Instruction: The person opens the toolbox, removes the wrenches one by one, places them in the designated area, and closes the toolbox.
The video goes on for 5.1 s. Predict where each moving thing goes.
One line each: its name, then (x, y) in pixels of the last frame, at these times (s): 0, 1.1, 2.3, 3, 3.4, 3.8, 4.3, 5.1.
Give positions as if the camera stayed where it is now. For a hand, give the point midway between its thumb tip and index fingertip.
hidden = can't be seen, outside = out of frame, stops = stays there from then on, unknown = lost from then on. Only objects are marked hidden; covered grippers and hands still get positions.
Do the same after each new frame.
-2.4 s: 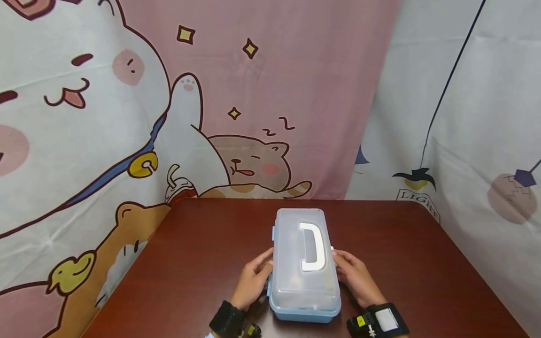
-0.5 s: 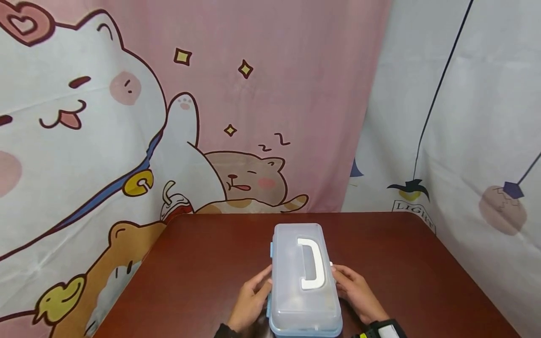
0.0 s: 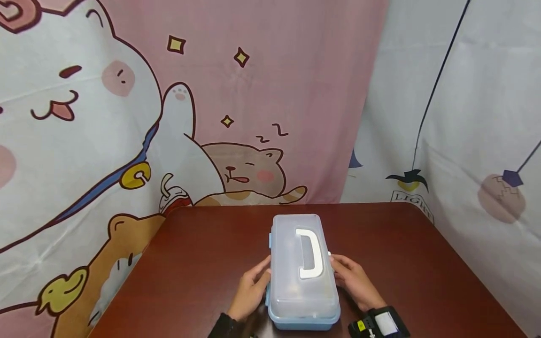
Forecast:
right hand: (329, 258) (329, 256) (337, 252) (344, 258) (343, 263) (338, 271) (330, 274) (329, 274)

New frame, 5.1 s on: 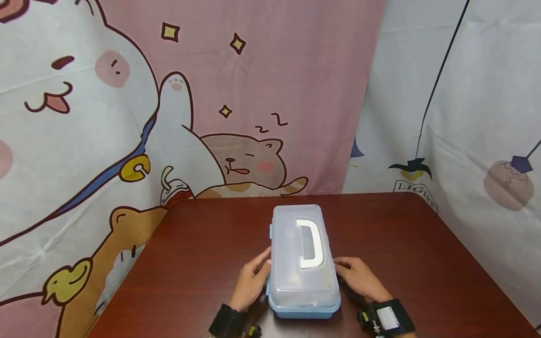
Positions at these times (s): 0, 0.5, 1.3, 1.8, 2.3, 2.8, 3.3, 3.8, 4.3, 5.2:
left hand: (271, 256) (267, 251) (295, 285) (298, 288) (296, 286) (293, 284) (292, 284) (286, 283) (278, 279) (268, 283)

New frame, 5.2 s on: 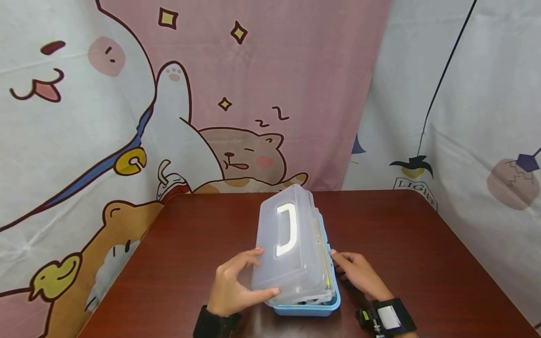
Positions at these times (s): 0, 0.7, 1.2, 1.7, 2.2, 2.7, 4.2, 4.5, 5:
blue toolbox with clear lid: (297, 253) (295, 252) (295, 252) (292, 251) (290, 250) (289, 249) (280, 250) (279, 249) (273, 250)
left hand: (267, 281) (272, 275) (276, 270) (265, 270) (258, 270) (250, 270) (216, 263) (214, 263) (208, 264)

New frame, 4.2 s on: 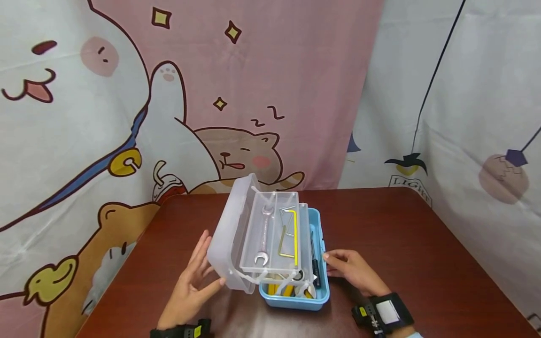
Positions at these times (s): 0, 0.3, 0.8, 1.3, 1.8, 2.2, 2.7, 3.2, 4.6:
blue toolbox with clear lid: (276, 248) (276, 248) (269, 249) (267, 249) (266, 250) stops
left hand: (213, 262) (211, 262) (205, 263) (193, 258) (190, 260) (194, 265) (194, 267) (197, 271) (190, 252)

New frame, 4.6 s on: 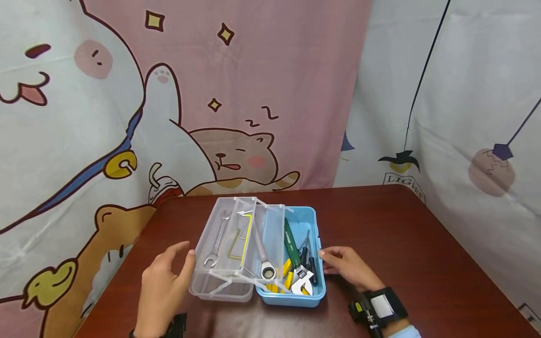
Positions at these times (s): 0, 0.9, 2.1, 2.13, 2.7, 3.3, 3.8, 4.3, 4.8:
left hand: (186, 251) (270, 243) (301, 258) (300, 258) (298, 268) (297, 261) (301, 263) stops

